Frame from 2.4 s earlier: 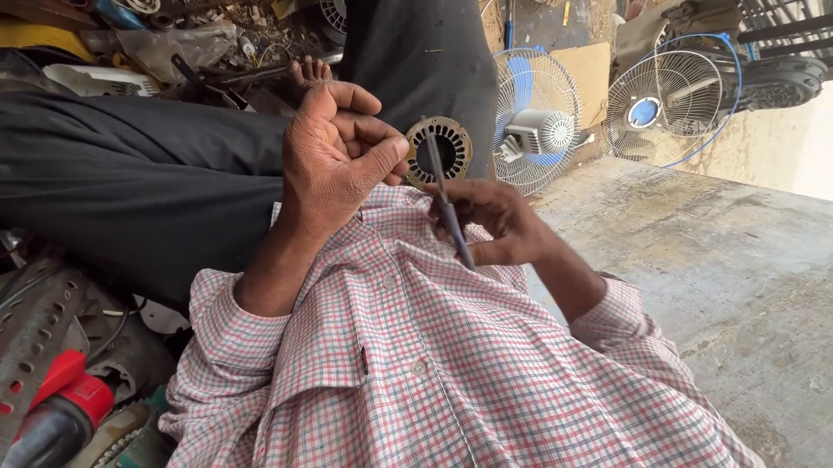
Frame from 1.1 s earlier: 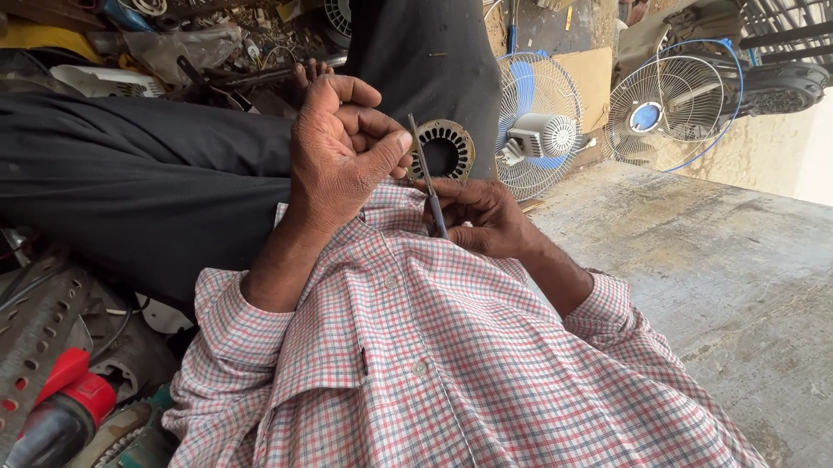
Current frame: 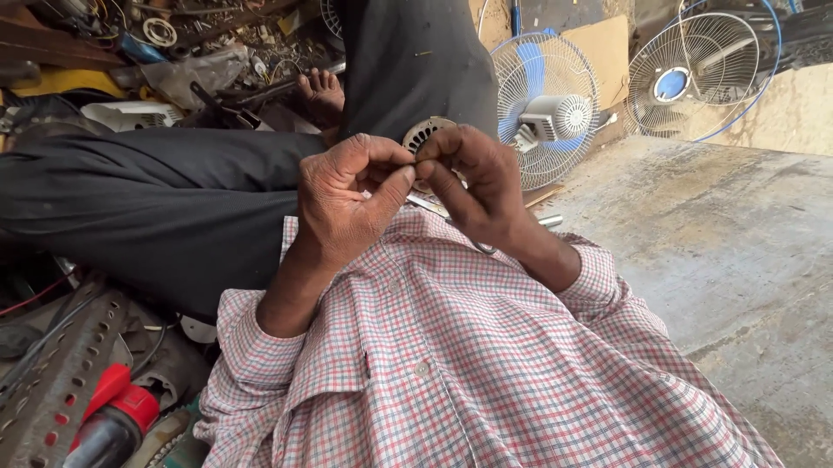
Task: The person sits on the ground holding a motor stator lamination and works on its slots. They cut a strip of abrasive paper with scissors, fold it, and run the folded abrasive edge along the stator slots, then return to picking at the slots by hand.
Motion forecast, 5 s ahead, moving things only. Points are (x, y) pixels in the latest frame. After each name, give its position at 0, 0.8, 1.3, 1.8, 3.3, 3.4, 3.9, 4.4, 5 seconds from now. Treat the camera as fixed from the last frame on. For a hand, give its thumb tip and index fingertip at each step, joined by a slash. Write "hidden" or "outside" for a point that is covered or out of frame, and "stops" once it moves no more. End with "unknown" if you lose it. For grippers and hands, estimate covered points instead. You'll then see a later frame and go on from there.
small folded paper piece: (415, 161) (410, 165) (412, 162) (405, 148) hidden hidden hidden (403, 183) (395, 172)
left hand: (411, 169)/(408, 157) (402, 172)/(399, 158) (405, 159)/(401, 153) (398, 153)/(389, 149) (464, 459)/(446, 464) (444, 467)/outside (391, 443)/(398, 456) (390, 193)/(383, 177) (381, 177)/(381, 171)
right hand: (426, 170)/(426, 163) (418, 173)/(415, 170) (418, 164)/(423, 152) (421, 152)/(412, 152) outside outside outside (417, 198)/(424, 185) (402, 181)/(407, 167)

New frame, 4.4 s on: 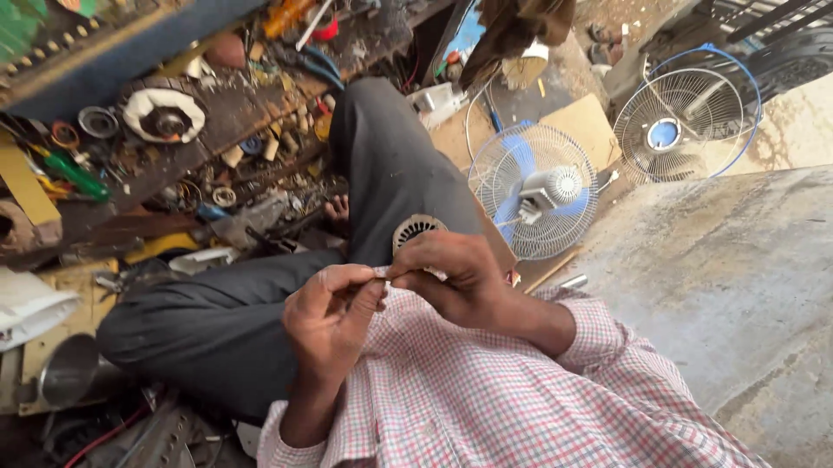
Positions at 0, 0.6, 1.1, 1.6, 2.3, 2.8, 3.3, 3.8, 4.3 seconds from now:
slotted metal stator ring: (420, 239) (420, 239) (420, 239) (420, 239) (420, 239) (426, 247) (429, 231) (406, 239) (401, 243)
small folded paper piece: (384, 273) (387, 266) (388, 265) (396, 268) (386, 265) (379, 264) (399, 253) (385, 249) hidden
left hand: (378, 283)/(369, 272) (379, 272)/(377, 267) (386, 272)/(386, 268) (391, 282)/(390, 267) (390, 278)/(382, 264) (376, 265)/(368, 257) (396, 253)/(385, 250) (384, 251)/(376, 250) (385, 247)/(378, 245)
right hand: (396, 282)/(398, 271) (392, 272)/(393, 260) (401, 267)/(395, 264) (406, 266)/(402, 256) (409, 268)/(396, 267) (413, 293)/(408, 219) (452, 233)/(414, 193) (436, 255)/(396, 194) (425, 263)/(396, 202)

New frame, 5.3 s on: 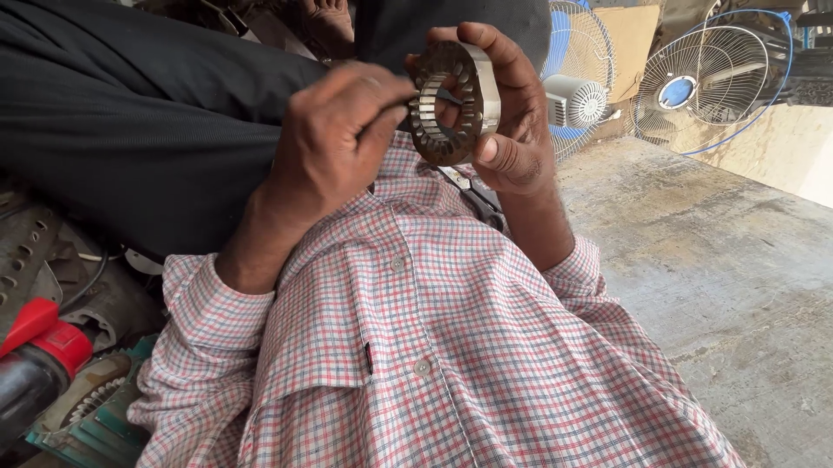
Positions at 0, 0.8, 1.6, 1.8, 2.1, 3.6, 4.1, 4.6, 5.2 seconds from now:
slotted metal stator ring: (453, 103) (414, 79) (462, 86) (457, 89) (459, 88) (468, 147) stops
small folded paper piece: hidden hidden hidden hidden hidden (490, 71) (433, 106) (426, 134) (451, 119)
left hand: (406, 103)/(404, 82) (407, 162)/(399, 103) (397, 87)/(398, 75) (405, 87)/(401, 77) (403, 91)/(397, 86) (476, 119)/(472, 55) (425, 100)/(420, 92) (416, 127)/(406, 121) (322, 58)/(315, 58)
right hand: (483, 150)/(471, 31) (438, 99)/(447, 40) (438, 72)/(424, 19) (431, 71)/(419, 20) (428, 65)/(415, 14) (512, 71)/(520, 49) (438, 110)/(439, 95) (439, 139)/(444, 128) (472, 100)/(478, 81)

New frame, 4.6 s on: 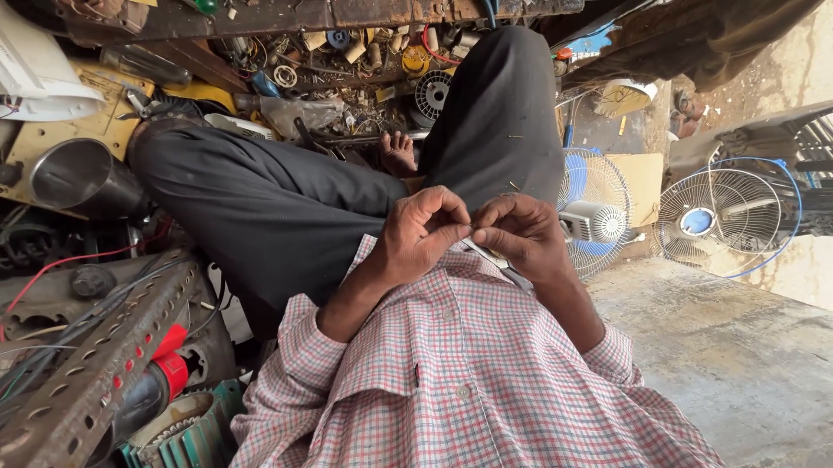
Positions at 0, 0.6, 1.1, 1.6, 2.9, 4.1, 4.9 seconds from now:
long yellow paper strip: hidden hidden hidden (148, 10) (463, 152) (415, 156) (455, 157)
small folded paper piece: (471, 230) (491, 222) (506, 215) hidden hidden hidden (425, 152)
left hand: (464, 225)/(457, 220) (406, 174)/(402, 174) unknown
right hand: (482, 234)/(485, 226) (506, 208)/(511, 194) (518, 221)/(522, 209) (473, 203)/(475, 191) (484, 143)/(481, 127) (454, 216)/(448, 212) (472, 184)/(470, 175)

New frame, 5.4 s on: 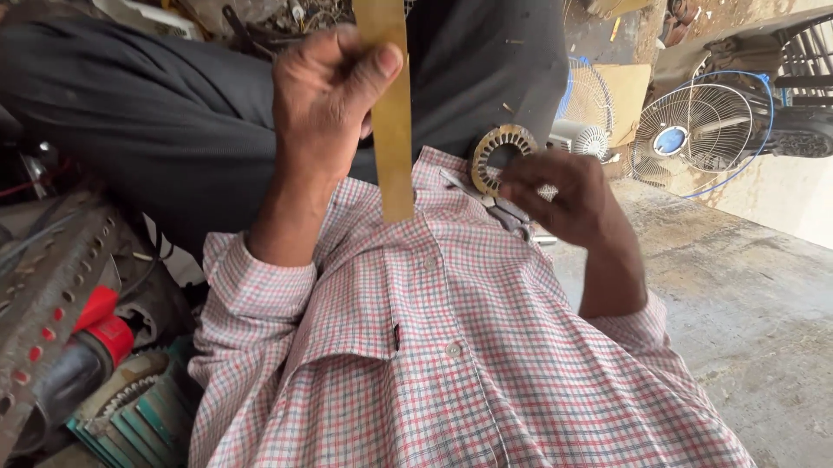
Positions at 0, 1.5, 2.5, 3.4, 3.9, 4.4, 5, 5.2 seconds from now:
long yellow paper strip: (388, 85) (374, 72) (417, 97) (419, 106) stops
small folded paper piece: hidden hidden (390, 128) (418, 135) (420, 128) stops
left hand: (387, 56)/(390, 60) (380, 95)/(374, 83) (377, 123)/(367, 113) (404, 116)/(397, 111) (406, 105)/(399, 106) (401, 99)/(404, 107) (404, 96)/(400, 105) (403, 97)/(397, 110)
right hand: (504, 189)/(503, 171) (395, 131)/(394, 108) (430, 125)/(420, 102) (435, 130)/(427, 115) (442, 120)/(430, 103) (451, 110)/(441, 112) (450, 112)/(439, 108) (443, 114)/(436, 112)

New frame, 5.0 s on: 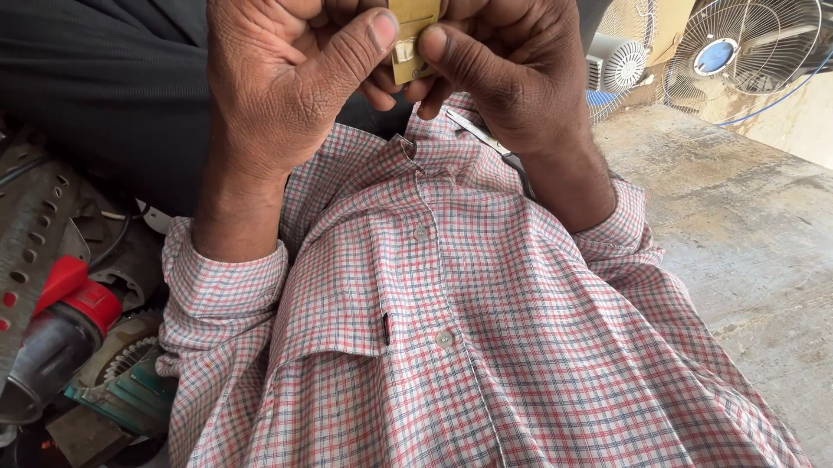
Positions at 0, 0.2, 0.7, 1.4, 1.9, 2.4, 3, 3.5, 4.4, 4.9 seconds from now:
scissors with grey handles: (502, 151) (502, 151) (502, 151) (502, 151) (502, 151) (502, 151) (502, 151) (502, 151) (471, 133) (462, 130)
long yellow paper strip: (414, 23) (410, 25) (405, 18) (423, 16) (428, 27) (426, 23) (423, 18) (393, 12) outside outside
small folded paper piece: (407, 51) (404, 51) (407, 45) (420, 55) (419, 64) (415, 63) (416, 64) (406, 45) (421, 61) (438, 62)
left hand: (380, 13)/(376, 27) (378, 14)/(373, 33) (383, 23)/(370, 23) (407, 26)/(393, 17) (400, 32)/(398, 22) (401, 32)/(399, 19) (407, 43)/(399, 19) (384, 27)/(370, 13) (402, 47)/(385, 41) (414, 46)/(402, 33)
right hand: (444, 35)/(429, 29) (434, 38)/(425, 34) (446, 35)/(425, 21) (450, 43)/(429, 20) (450, 51)/(436, 33) (446, 51)/(431, 22) (442, 58)/(433, 34) (508, 144)/(511, 130) (482, 218)/(447, 143) (461, 216)/(434, 131)

